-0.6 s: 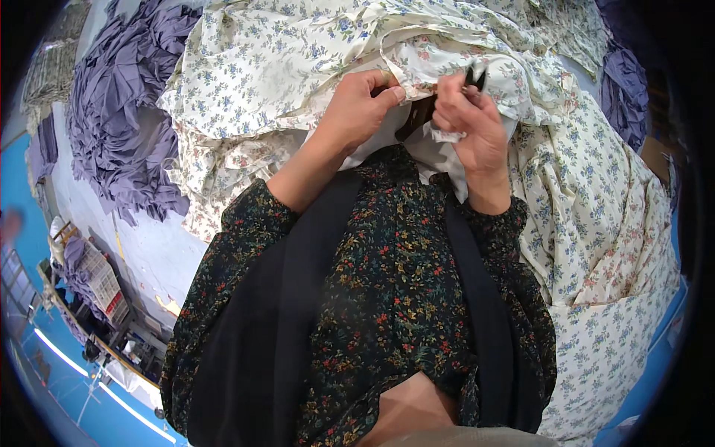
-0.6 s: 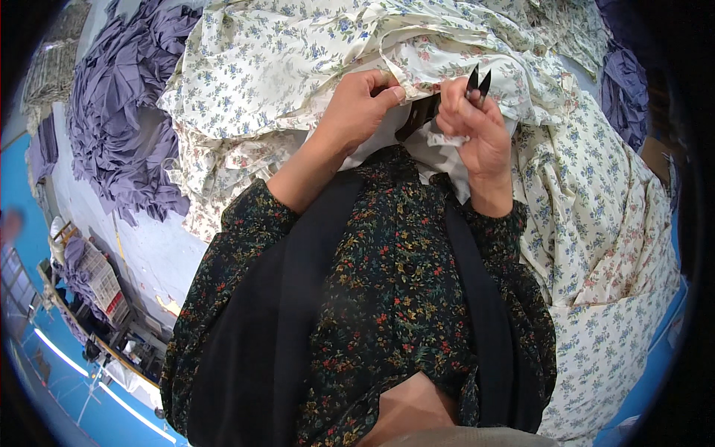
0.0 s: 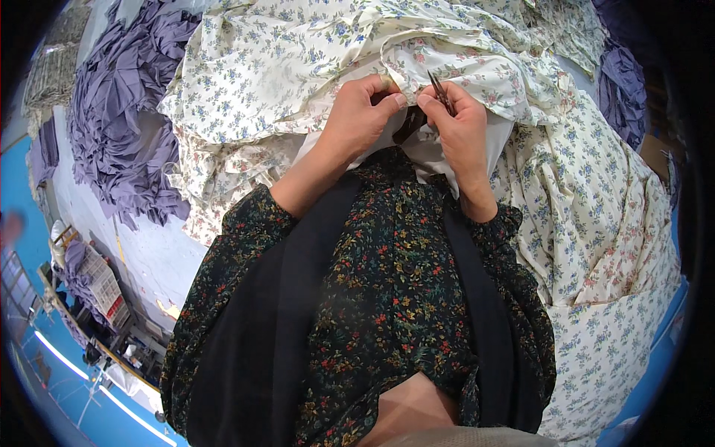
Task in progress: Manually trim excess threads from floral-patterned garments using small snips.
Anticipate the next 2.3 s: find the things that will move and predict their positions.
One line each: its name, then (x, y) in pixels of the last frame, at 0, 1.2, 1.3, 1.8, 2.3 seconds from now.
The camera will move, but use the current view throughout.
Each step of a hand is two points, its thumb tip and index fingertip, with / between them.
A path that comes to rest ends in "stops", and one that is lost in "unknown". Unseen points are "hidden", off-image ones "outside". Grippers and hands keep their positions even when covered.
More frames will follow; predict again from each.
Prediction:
small black thread snips: (442, 96) (443, 123) (457, 135) (470, 150) (450, 131)
cream floral garment with tie strap: (380, 60) (385, 75) (385, 58) (403, 65) (407, 68)
left hand: (404, 99)/(400, 103) (406, 134)/(411, 135) (400, 92)/(417, 91) (433, 126)/(441, 120) (431, 121)/(432, 126)
right hand: (426, 98)/(425, 101) (425, 133)/(420, 133) (436, 141)/(429, 140) (463, 152)/(452, 162) (449, 129)/(450, 130)

